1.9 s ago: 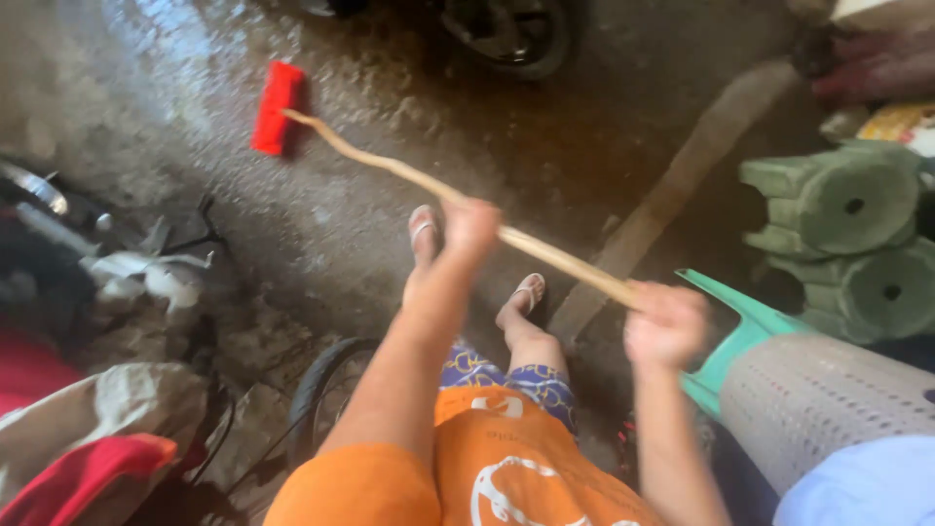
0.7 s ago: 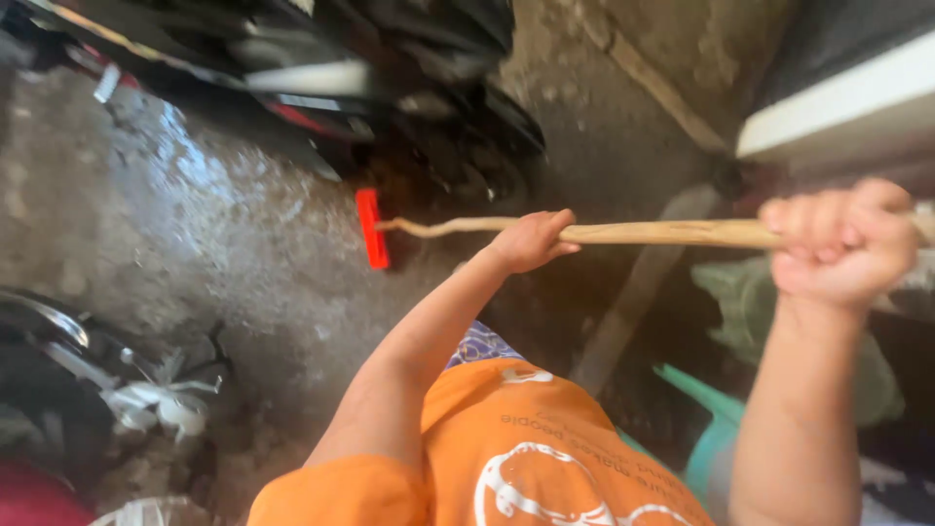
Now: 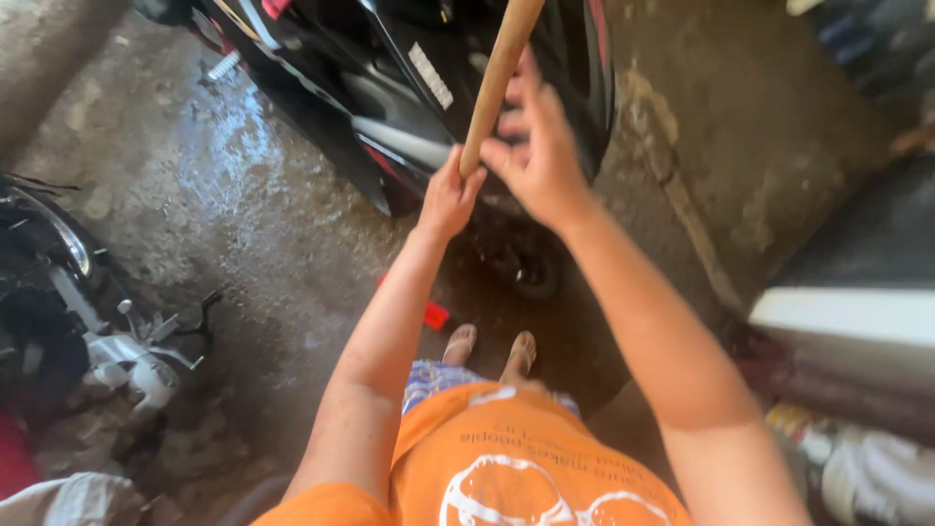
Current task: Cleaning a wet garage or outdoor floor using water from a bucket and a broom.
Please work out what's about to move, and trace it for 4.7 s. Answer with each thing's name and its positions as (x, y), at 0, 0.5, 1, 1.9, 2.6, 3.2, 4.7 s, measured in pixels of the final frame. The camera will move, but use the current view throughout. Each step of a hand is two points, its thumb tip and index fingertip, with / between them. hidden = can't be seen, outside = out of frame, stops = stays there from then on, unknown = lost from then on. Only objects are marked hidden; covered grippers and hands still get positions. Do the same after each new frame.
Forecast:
wooden-handled broom with red head: (470, 158) (465, 111) (442, 94) (444, 267) stops
left hand: (485, 168)/(472, 154) (477, 122)/(463, 114) (448, 115)/(434, 93) (542, 257)/(567, 234) (773, 267)/(776, 230) (724, 112)/(724, 81) outside
right hand: (483, 151)/(518, 60) (472, 178)/(494, 103) (470, 180)/(485, 118) (577, 248)/(581, 203) (832, 281)/(841, 248) (854, 89)/(863, 58) outside

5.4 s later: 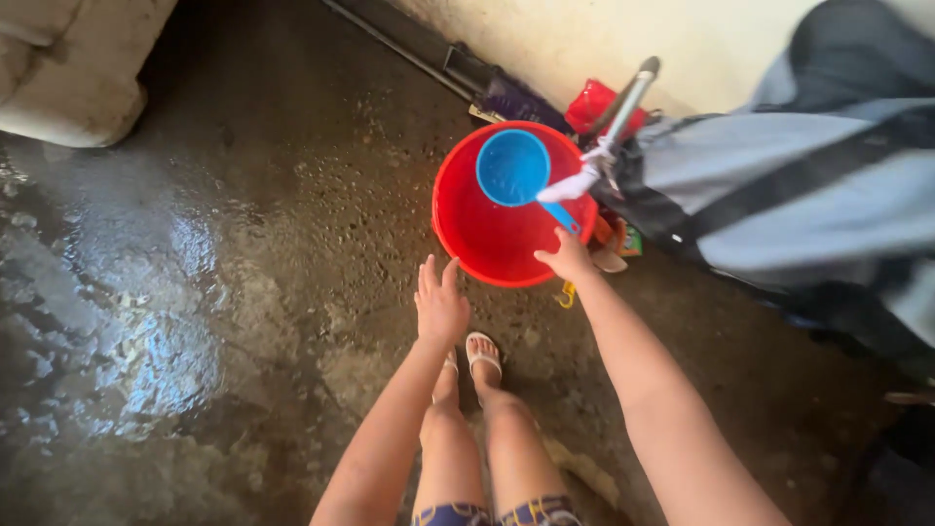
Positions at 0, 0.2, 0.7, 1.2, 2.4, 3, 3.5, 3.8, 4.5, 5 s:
blue plastic water dipper: (516, 169) (517, 164) (506, 192) (567, 352) outside outside outside outside outside outside
left hand: (460, 303)/(453, 259) (459, 299)/(449, 258) (449, 320)/(443, 287) (467, 370)/(466, 335) outside outside outside outside outside outside
right hand: (537, 255)/(555, 230) (530, 223)/(553, 189) (523, 250)/(529, 245) (577, 421)/(585, 414) outside outside outside outside outside outside

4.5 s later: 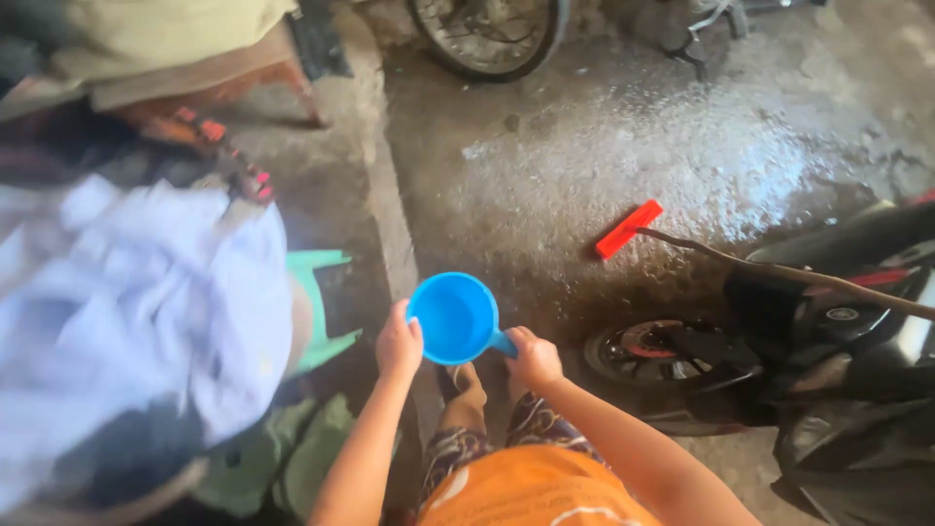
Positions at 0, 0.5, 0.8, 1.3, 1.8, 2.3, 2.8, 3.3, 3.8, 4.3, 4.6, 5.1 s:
blue plastic water dipper: (453, 319) (424, 178) (465, 133) (517, 95) (452, 124) (542, 73) (453, 116) (501, 150) (537, 131) (611, 280) (645, 365) (673, 505)
left hand: (416, 320)/(407, 302) (399, 240)/(382, 220) (409, 206)/(394, 185) (440, 177)/(432, 155) (425, 155)/(420, 131) (411, 162)/(408, 139) (405, 157)/(404, 133) (420, 169)/(420, 146) (447, 152)/(453, 124) (449, 130)/(465, 103) (515, 142)/(539, 122) (648, 357)/(687, 357)
right hand: (507, 356)/(506, 337) (461, 212)/(459, 201) (495, 163)/(494, 157) (541, 138)/(542, 130) (487, 160)/(487, 155) (564, 112)/(562, 109) (476, 161)/(479, 144) (526, 187)/(526, 182) (555, 192)/(558, 175) (585, 321)/(610, 320) (586, 362)/(588, 375) (606, 492)/(601, 505)

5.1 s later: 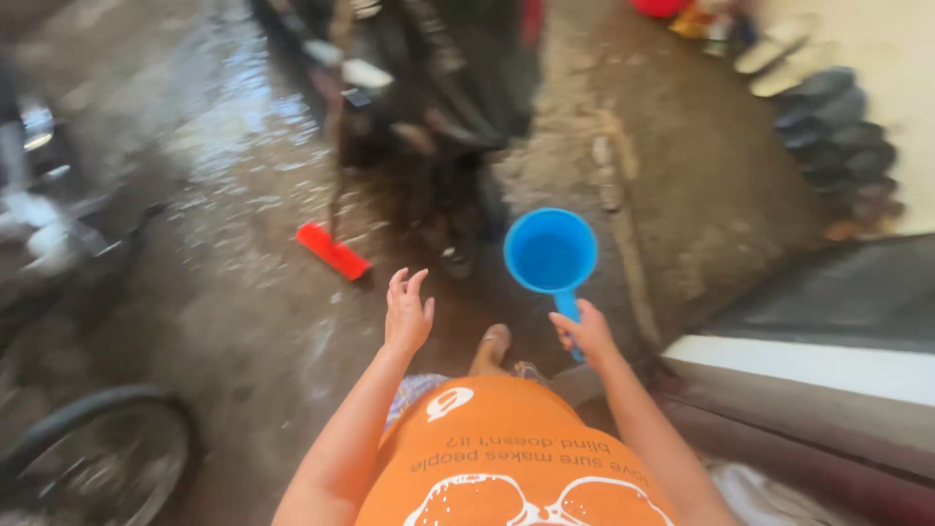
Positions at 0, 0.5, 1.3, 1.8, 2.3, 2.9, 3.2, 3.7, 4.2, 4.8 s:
blue plastic water dipper: (551, 254) (689, 217) (810, 101) (797, 18) outside outside outside outside outside outside
left hand: (432, 299)/(424, 269) (577, 224)/(586, 194) (720, 92)/(729, 78) (689, 39)/(687, 22) outside outside outside outside outside outside
right hand: (555, 313)/(567, 312) (675, 279)/(688, 285) (799, 148)/(798, 152) (811, 62)/(809, 63) outside outside outside outside outside outside

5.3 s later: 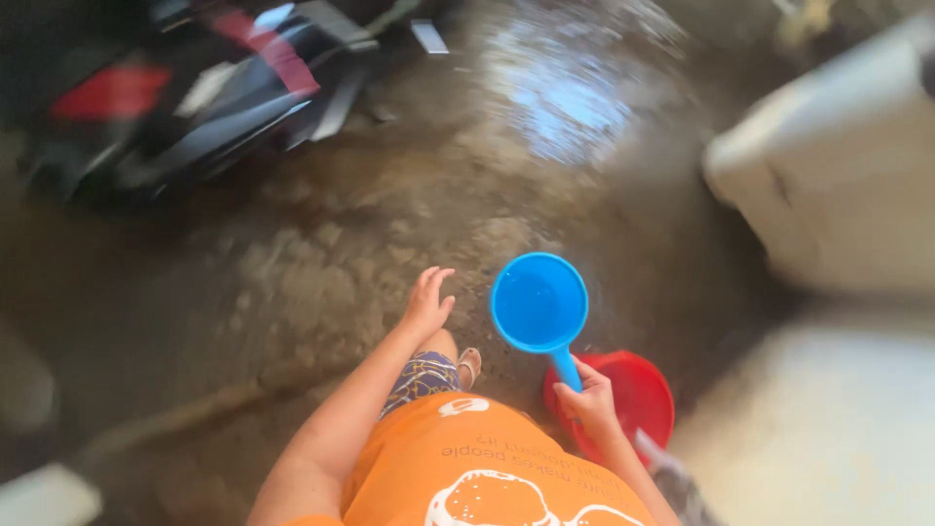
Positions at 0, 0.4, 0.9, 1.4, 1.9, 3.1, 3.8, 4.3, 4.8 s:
blue plastic water dipper: (539, 305) (341, 323) (82, 332) outside outside outside outside outside outside
left hand: (451, 299)/(450, 271) (269, 375)/(244, 355) (17, 462)/outside outside outside outside outside outside outside
right hand: (557, 386)/(559, 352) (408, 370)/(395, 343) (157, 367)/(155, 351) outside outside outside outside outside outside

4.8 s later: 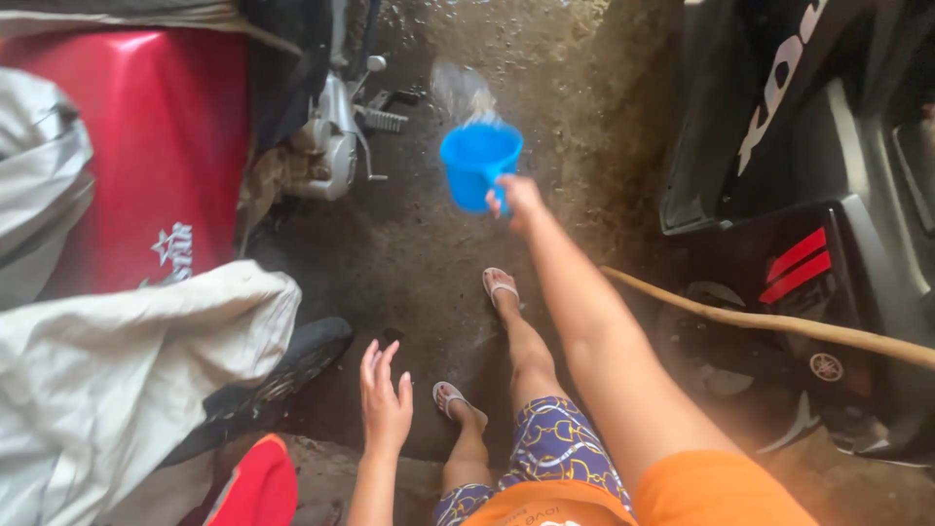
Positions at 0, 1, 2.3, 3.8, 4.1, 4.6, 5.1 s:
blue plastic water dipper: (481, 167) (539, 184) (456, 203) outside outside outside outside
left hand: (406, 376)/(394, 344) (456, 259)/(449, 218) (427, 320)/(412, 286) outside outside outside outside
right hand: (498, 178)/(493, 186) (572, 169)/(570, 170) (470, 172)/(469, 178) outside outside outside outside

